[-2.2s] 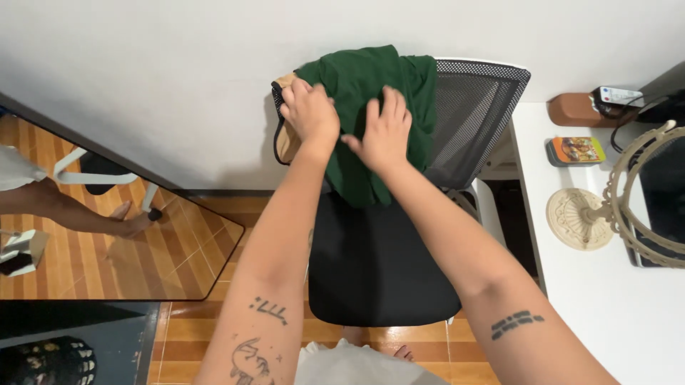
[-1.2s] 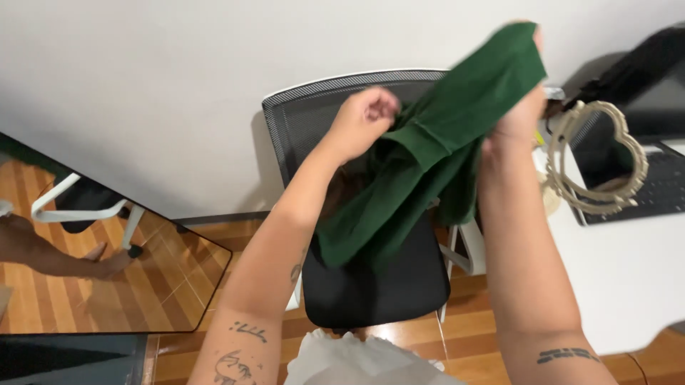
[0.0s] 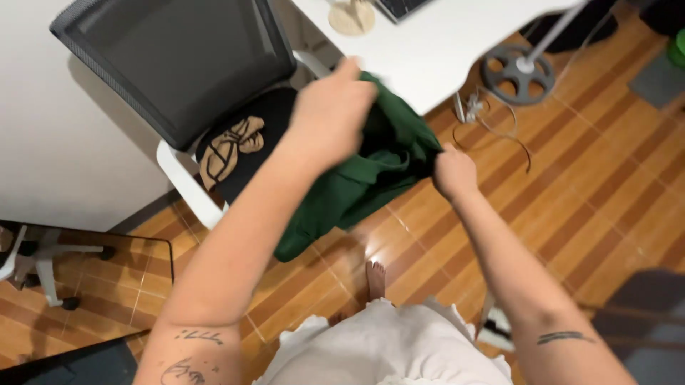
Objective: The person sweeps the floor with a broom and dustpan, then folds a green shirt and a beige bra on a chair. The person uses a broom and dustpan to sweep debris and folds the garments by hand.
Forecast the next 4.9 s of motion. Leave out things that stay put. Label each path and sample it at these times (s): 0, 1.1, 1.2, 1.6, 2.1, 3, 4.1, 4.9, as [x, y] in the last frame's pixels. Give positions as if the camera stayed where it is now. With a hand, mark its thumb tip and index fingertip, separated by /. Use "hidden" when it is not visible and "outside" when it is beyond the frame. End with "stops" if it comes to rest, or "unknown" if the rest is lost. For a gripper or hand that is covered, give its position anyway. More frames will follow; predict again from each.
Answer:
dark green garment: [364, 171] [467, 211] [424, 240] [418, 200] [408, 258] [465, 235] [431, 271] [497, 379]
left hand: [347, 117]/[357, 105] [361, 250]/[345, 240] [354, 197]/[353, 197] [367, 228]/[367, 225] [341, 192]/[346, 204] [372, 155]/[356, 161] [377, 191]/[370, 191] [602, 375]/[611, 358]
right hand: [441, 159]/[445, 155] [481, 286]/[472, 286] [511, 246]/[504, 241] [515, 273]/[507, 268] [511, 249]/[490, 223] [632, 232]/[631, 207] [593, 271]/[572, 243] [603, 327]/[609, 309]

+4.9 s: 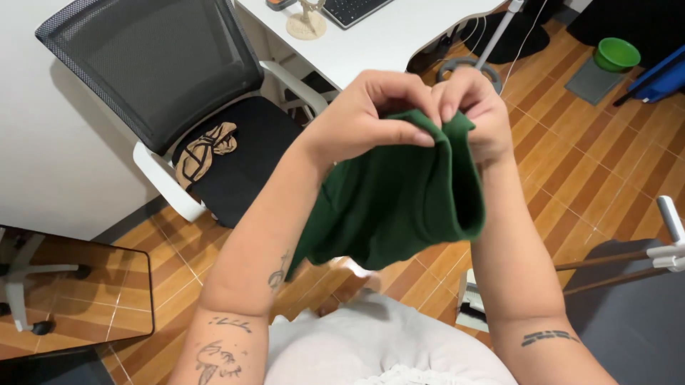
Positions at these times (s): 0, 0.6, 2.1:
dark green garment: [391, 198] [394, 217] [428, 152]
left hand: [434, 143]/[437, 129] [432, 152]/[422, 138] [379, 177]/[354, 153]
right hand: [445, 130]/[450, 121] [423, 130]/[443, 103] [470, 74]/[473, 68]

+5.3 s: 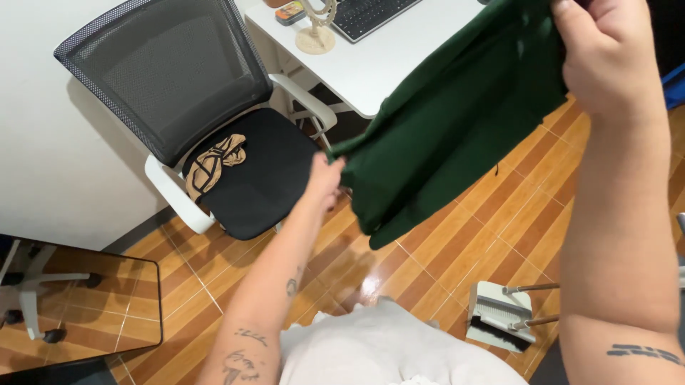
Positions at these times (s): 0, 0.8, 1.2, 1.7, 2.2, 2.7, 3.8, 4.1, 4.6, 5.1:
dark green garment: [455, 118] [446, 141] [415, 171] [374, 196] [363, 180] [353, 189] outside outside outside outside
left hand: [346, 160]/[338, 153] [343, 177]/[333, 170] [375, 228]/[372, 240] [342, 169]/[361, 153] [318, 162]/[335, 141] [291, 160]/[295, 154] [97, 52]/[60, 40] [52, 10]/outside [46, 6]/[26, 1] [119, 29]/[83, 14]

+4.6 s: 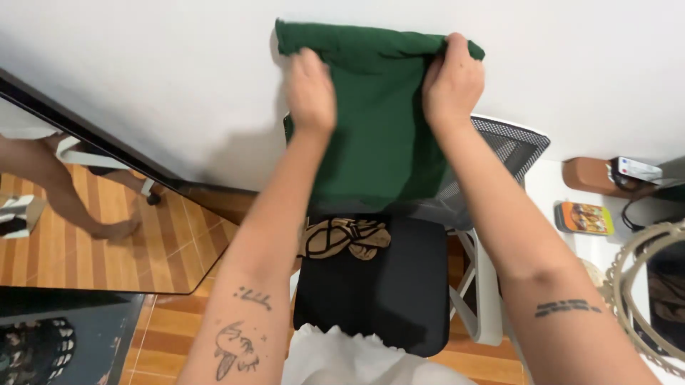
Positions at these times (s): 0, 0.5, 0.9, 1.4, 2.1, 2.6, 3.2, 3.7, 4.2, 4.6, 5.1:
dark green garment: [375, 118] [343, 77] [249, 240] [255, 298] outside stops
beige bra top with black trim: [346, 238] [346, 238] [346, 238] [346, 238] [352, 245] [352, 239] [383, 224] [406, 210] [385, 255] [382, 238] [383, 236]
left hand: [321, 66]/[307, 52] [369, 135]/[349, 95] [346, 179]/[327, 129] [346, 162]/[330, 125] [347, 249]/[345, 247] [350, 269]/[339, 248] [291, 195]/[295, 198] [301, 152]/[302, 160] [273, 190]/[278, 182] [254, 202]/[272, 186] [240, 192]/[288, 189]
right hand: [444, 57]/[445, 48] [389, 136]/[421, 90] [368, 170]/[392, 133] [399, 164]/[415, 115] [367, 255]/[370, 250] [367, 258]/[371, 258] [455, 232]/[482, 220] [518, 225]/[528, 214] [508, 280]/[506, 275] [550, 261]/[555, 238] [578, 230]/[551, 228]

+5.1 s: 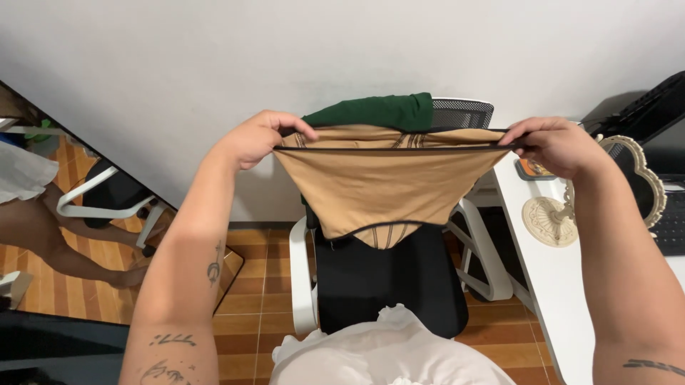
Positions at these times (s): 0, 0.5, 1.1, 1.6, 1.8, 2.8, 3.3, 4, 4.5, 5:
beige bra top with black trim: [387, 182] [393, 158] [396, 190] [396, 164] [365, 165] outside outside outside outside outside
left hand: [278, 147]/[315, 138] [301, 136]/[282, 134] [406, 133]/[404, 145] [374, 183]/[351, 122] [337, 157]/[327, 137] outside outside outside outside outside
right hand: [526, 143]/[508, 144] [493, 132]/[508, 140] [411, 133]/[414, 128] [415, 130]/[424, 103] [397, 127]/[403, 99] [22, 336]/outside outside outside outside outside

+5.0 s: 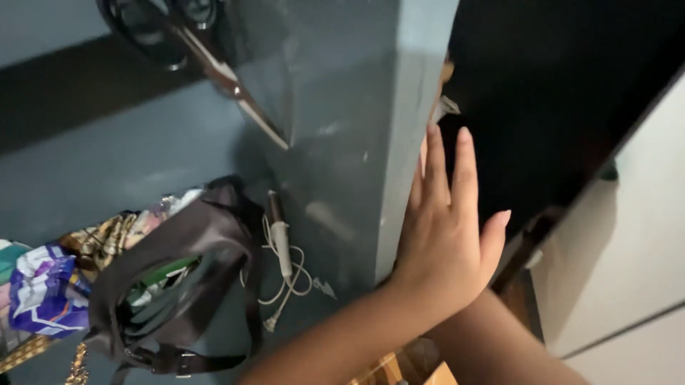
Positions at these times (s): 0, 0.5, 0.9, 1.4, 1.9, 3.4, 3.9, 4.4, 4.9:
beige bra top with black trim: [446, 73] [435, 98] [435, 98] hidden hidden hidden hidden hidden hidden
left hand: [505, 211]/[467, 134] [510, 205]/[464, 133] outside/[544, 266] outside unknown
right hand: [415, 109]/[382, 95] [447, 141]/[402, 120] [597, 305]/[525, 233] unknown

